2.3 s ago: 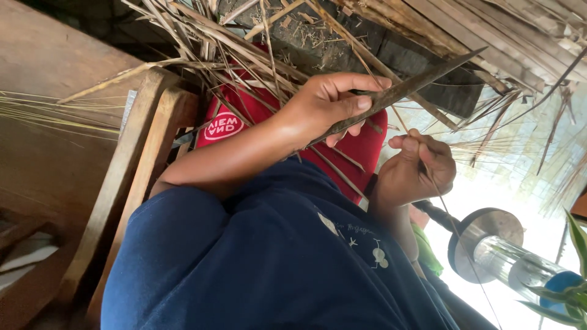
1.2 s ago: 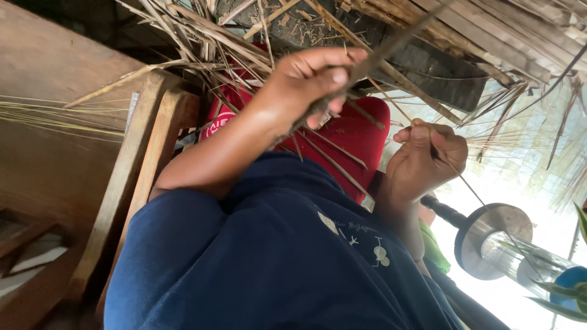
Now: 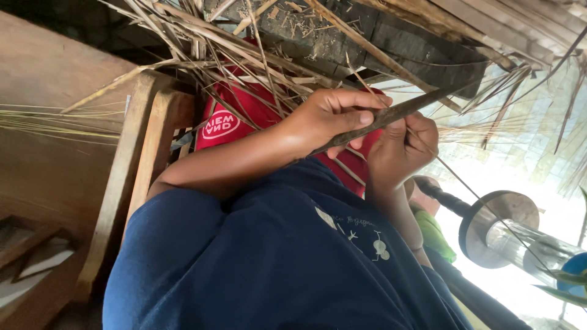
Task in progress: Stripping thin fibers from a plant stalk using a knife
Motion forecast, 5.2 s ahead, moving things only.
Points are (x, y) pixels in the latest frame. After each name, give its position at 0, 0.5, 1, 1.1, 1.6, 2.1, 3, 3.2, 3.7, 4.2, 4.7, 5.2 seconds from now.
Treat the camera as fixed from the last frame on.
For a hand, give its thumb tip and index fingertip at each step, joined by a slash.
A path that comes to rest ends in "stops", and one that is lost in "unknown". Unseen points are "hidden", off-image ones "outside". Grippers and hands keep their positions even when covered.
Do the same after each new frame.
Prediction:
long dark knife: (390, 115) (355, 95) (376, 98) (350, 97) (374, 119) (300, 52) (363, 82) (354, 80) (373, 86) (384, 109) (386, 103) (380, 94)
thin palm leaf rib: (435, 156) (434, 153) (435, 152) (437, 153) (432, 158) (438, 166) (438, 148) (439, 145) (438, 146) (423, 136) (423, 129) (418, 128)
left hand: (371, 117)/(386, 101) (350, 88)/(366, 69) (361, 100)/(377, 82) (348, 90)/(363, 70) (363, 120)/(381, 105) (302, 44)/(313, 24) (349, 85)/(364, 69) (343, 85)/(358, 66) (348, 94)/(363, 79) (370, 112)/(385, 86) (375, 103)/(390, 93) (365, 96)/(380, 83)
right hand: (402, 116)/(405, 121) (402, 116)/(400, 120) (402, 115)/(400, 118) (400, 116)/(398, 118) (396, 121)/(396, 119) (422, 133)/(423, 130) (417, 121)/(411, 122) (415, 119)/(408, 122) (419, 124)/(408, 122) (413, 115)/(395, 103) (415, 113)/(397, 109) (415, 121)/(404, 108)

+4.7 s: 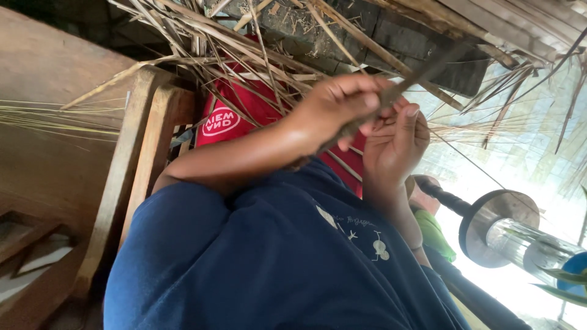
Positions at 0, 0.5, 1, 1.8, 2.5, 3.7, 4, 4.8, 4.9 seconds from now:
long dark knife: (385, 99) (379, 90) (275, 56) (378, 101) (353, 86) (371, 86) (355, 76) (373, 96) (379, 98)
thin palm leaf rib: (422, 126) (417, 125) (425, 114) (374, 108) (364, 104) (369, 105) (371, 106) (382, 101) (372, 86)
left hand: (374, 99)/(389, 89) (364, 92)/(379, 79) (282, 17)/(289, 20) (361, 99)/(381, 86) (341, 86)/(360, 65) (349, 93)/(365, 76) (339, 84)/(353, 68) (353, 97)/(371, 76) (362, 101)/(379, 80)
right hand: (414, 110)/(396, 105) (414, 118)/(403, 105) (434, 117)/(423, 110) (378, 110)/(357, 119) (367, 114)/(356, 109) (373, 115)/(364, 106) (383, 121)/(376, 113) (404, 116)/(397, 109) (400, 113)/(395, 107)

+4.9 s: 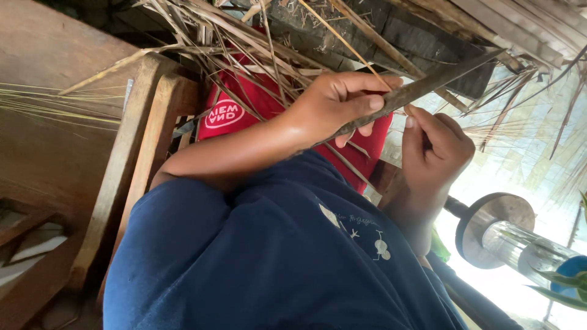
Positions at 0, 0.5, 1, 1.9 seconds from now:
long dark knife: (396, 98) (387, 84) (301, 29) (289, 9)
thin palm leaf rib: (387, 85) (379, 68) (386, 77) (454, 55)
left hand: (379, 100)/(397, 80) (368, 87)/(386, 71) (302, 13)/(310, 11) (281, 6)/outside
right hand: (415, 114)/(410, 108) (417, 117)/(411, 109) (443, 123)/(430, 122) (445, 101)/(438, 101)

